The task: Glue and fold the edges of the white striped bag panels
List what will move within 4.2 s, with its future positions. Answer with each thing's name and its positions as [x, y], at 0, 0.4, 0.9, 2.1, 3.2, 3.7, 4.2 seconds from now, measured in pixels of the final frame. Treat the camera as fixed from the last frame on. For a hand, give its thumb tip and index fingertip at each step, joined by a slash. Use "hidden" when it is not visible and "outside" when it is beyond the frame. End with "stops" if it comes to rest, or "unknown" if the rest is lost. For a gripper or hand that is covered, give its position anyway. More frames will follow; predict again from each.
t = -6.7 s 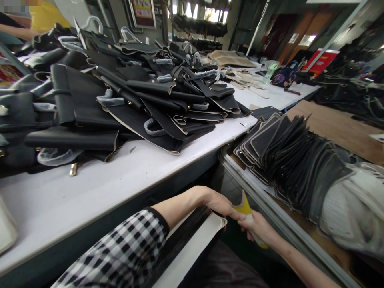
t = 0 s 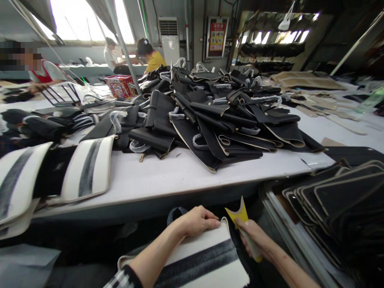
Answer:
yellow forked tool with taped handle: [245, 227] [240, 217] [234, 214] [235, 219] [237, 242] [243, 224] [235, 217]
left hand: [221, 225]/[220, 227] [221, 227]/[216, 206] [220, 225]/[224, 217] [220, 221]/[215, 228] [222, 221]/[222, 224] [222, 224]/[223, 220] [220, 224]/[224, 223]
right hand: [237, 221]/[240, 240] [230, 205]/[239, 220] [217, 207]/[229, 206] [217, 206]/[228, 210] [224, 218]/[233, 233] [241, 206]/[233, 220] [224, 218]/[220, 211]

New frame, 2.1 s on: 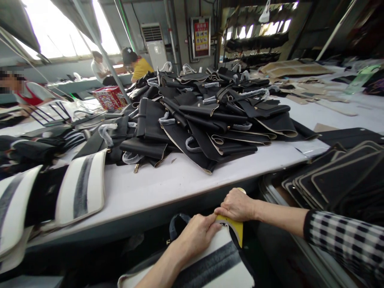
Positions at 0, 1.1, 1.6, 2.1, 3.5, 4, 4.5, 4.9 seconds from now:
black bag with white striped panel: [198, 268] [192, 278] [193, 275] [195, 277] outside outside outside outside
yellow forked tool with taped handle: [235, 220] [240, 245] [243, 225] [235, 218] [143, 252] [131, 258] [126, 265] [124, 266]
left hand: [220, 226]/[216, 233] [221, 225]/[223, 227] [222, 228]/[223, 223] [220, 228]/[225, 226] [132, 273]/[150, 273] [127, 273]/[142, 281] [124, 270]/[131, 269] outside/[107, 285]
right hand: [216, 209]/[228, 212] [224, 221]/[235, 235] [239, 206]/[233, 222] [224, 221]/[220, 214] [119, 255]/[145, 249] [101, 269]/[131, 254] [91, 287]/[125, 262] outside/[123, 264]

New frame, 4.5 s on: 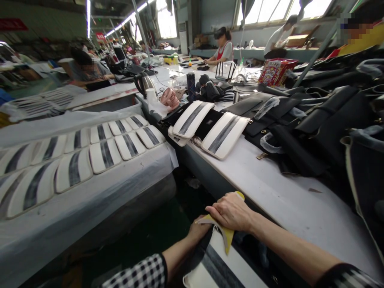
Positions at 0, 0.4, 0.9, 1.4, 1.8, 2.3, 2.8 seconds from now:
black bag with white striped panel: [225, 270] [225, 275] [227, 279] [227, 278] [223, 270] [227, 273] [228, 276]
yellow forked tool with taped handle: [226, 224] [225, 223] [228, 225] [230, 230] [233, 243] [251, 239] [226, 219]
left hand: [215, 218]/[212, 219] [217, 239]/[218, 224] [217, 234]/[212, 241] [216, 233]/[213, 243] [212, 217]/[223, 234] [215, 232]/[223, 223] [215, 233]/[226, 228]
right hand: [207, 207]/[221, 216] [207, 208]/[220, 216] [208, 213]/[220, 218] [210, 215]/[224, 224] [216, 221]/[225, 236] [244, 221]/[243, 242] [216, 221]/[215, 220]

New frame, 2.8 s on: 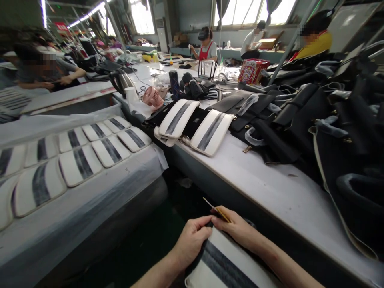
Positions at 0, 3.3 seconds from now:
black bag with white striped panel: [228, 268] outside
yellow forked tool with taped handle: [221, 214] outside
left hand: [212, 229]/[222, 222] [222, 238]/[232, 232]
right hand: [212, 217]/[211, 216] [178, 278]/outside

